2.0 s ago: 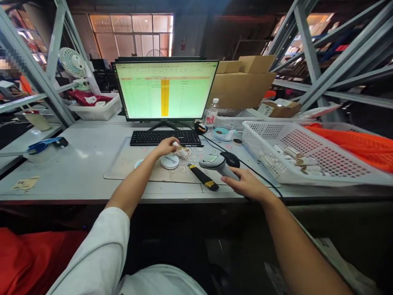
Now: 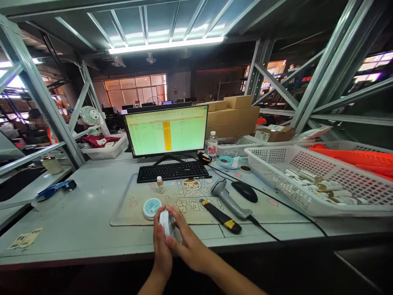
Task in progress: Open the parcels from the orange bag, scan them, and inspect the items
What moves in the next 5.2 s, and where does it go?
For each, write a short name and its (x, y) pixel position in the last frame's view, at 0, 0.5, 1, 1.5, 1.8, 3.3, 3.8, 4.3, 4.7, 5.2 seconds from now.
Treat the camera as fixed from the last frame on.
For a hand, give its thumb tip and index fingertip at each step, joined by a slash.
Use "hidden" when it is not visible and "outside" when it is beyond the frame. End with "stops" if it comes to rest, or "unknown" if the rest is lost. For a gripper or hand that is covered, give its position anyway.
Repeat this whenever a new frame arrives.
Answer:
round white jar with blue label: (152, 208) (152, 208) (152, 208) (152, 208) (152, 208) (152, 208) (152, 208) (152, 208) (152, 208) (163, 235)
round white jar with blue label: (166, 224) (168, 207) (164, 220) (159, 221) (158, 228) (167, 233) (193, 244) (195, 268) (187, 200) (186, 205)
white jar lid with teal lettering: (170, 224) (171, 206) (181, 216) (180, 209) (180, 209) (169, 233) (178, 215) (183, 204) (186, 198) (186, 203)
left hand: (157, 221)/(163, 208) (158, 199)/(167, 195) (156, 200)/(168, 204) (147, 206)/(160, 203) (141, 210)/(156, 206) (157, 215)/(168, 209) (193, 264)/(205, 243) outside/(200, 268) (157, 219)/(151, 198) (167, 250)/(170, 222)
right hand: (167, 239)/(164, 208) (166, 217)/(166, 195) (183, 228)/(171, 206) (167, 226)/(163, 220) (171, 244)/(168, 249) (167, 256)/(159, 216) unknown

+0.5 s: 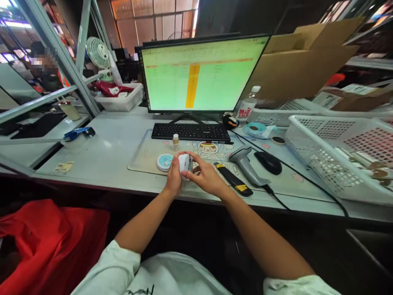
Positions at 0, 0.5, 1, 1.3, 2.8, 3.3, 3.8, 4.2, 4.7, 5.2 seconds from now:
round white jar with blue label: (165, 162) (165, 162) (165, 162) (165, 162) (165, 162) (165, 162) (165, 162) (167, 163) (179, 186) (176, 177)
round white jar with blue label: (184, 165) (178, 174) (175, 174) (173, 180) (180, 186) (202, 198) (202, 215) (202, 162) (207, 165) (207, 165)
white jar lid with teal lettering: (189, 164) (199, 174) (199, 167) (199, 167) (183, 187) (192, 174) (198, 165) (202, 160) (207, 163) (207, 163)
left hand: (176, 156)/(185, 153) (173, 156)/(184, 161) (165, 160)/(177, 160) (159, 163)/(174, 162) (176, 169)/(186, 166) (203, 212)/(219, 200) (194, 234)/(212, 217) (170, 173)/(166, 154) (182, 198)/(190, 178) (172, 181)/(180, 169)
right hand: (182, 173)/(184, 153) (198, 184)/(189, 163) (183, 180)/(179, 175) (185, 195)/(183, 197) (180, 202)/(179, 171) unknown

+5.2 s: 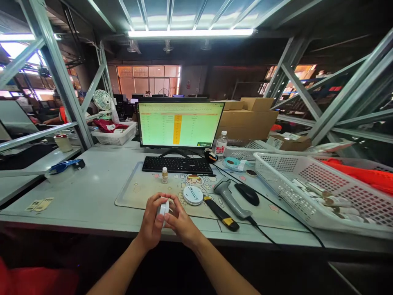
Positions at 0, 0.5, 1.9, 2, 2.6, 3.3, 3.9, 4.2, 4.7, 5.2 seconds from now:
round white jar with blue label: (165, 211) (173, 199) (174, 207) (174, 208) (176, 216) (161, 215) (153, 202) (135, 192) (130, 193) (130, 193)
white jar lid with teal lettering: (161, 211) (153, 196) (161, 211) (160, 213) (163, 218) (158, 215) (153, 201) (143, 196) (129, 191) (129, 191)
left hand: (161, 216)/(168, 202) (147, 182)/(155, 181) (167, 211)/(166, 214) (170, 214)/(167, 217) (175, 226)/(178, 205) (153, 199)/(165, 191) (157, 201)/(159, 192) (141, 189)/(140, 186) (162, 189)/(162, 188) (194, 177)/(193, 180)
right hand: (163, 218)/(164, 199) (178, 206)/(177, 186) (177, 204)/(171, 194) (180, 203)/(170, 196) (181, 203)/(167, 206) (158, 234)/(158, 201) (224, 184)/(222, 179) (238, 190)/(239, 182) (243, 192)/(241, 185) (244, 192)/(243, 185)

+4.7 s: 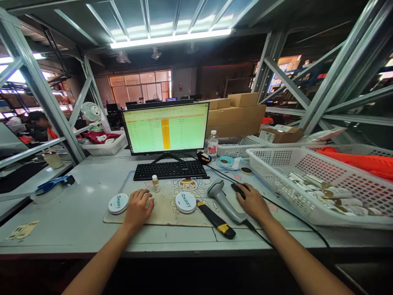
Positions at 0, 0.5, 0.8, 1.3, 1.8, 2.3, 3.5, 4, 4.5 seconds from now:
left hand: (151, 198)/(152, 197) (184, 182)/(184, 184) (184, 173)/(184, 174) (190, 177)/(189, 170) (193, 177)/(192, 171) (193, 178)/(192, 170) (197, 176)/(196, 171) unknown

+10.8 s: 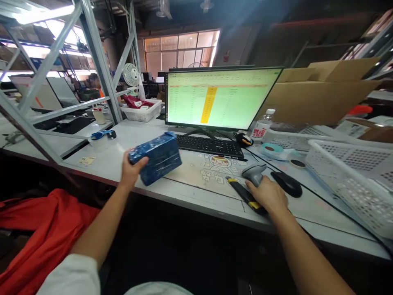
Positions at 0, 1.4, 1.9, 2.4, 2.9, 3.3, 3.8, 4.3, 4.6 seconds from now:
gray barcode scanner: (255, 175) (227, 178) (253, 173) (255, 171) (256, 168) (256, 168) (256, 168) (253, 172) (222, 168)
blue wrapped parcel: (156, 157) (198, 194) (178, 167) (175, 168) (175, 167) (177, 167) (179, 167) (187, 179) (188, 180)
left hand: (144, 157)/(133, 150) (187, 214)/(185, 200) (169, 174)/(162, 165) (168, 174)/(160, 168) (169, 173)/(161, 167) (169, 174)/(161, 168) (170, 176)/(162, 166) (169, 188)/(176, 178) (168, 188)/(176, 179)
right hand: (247, 180)/(260, 181) (232, 187)/(233, 185) (252, 179)/(260, 174) (226, 154)/(225, 150) (212, 144)/(211, 141) (220, 150)/(217, 149) (240, 151)/(241, 150) (251, 179)/(256, 180) (237, 183)/(240, 178)

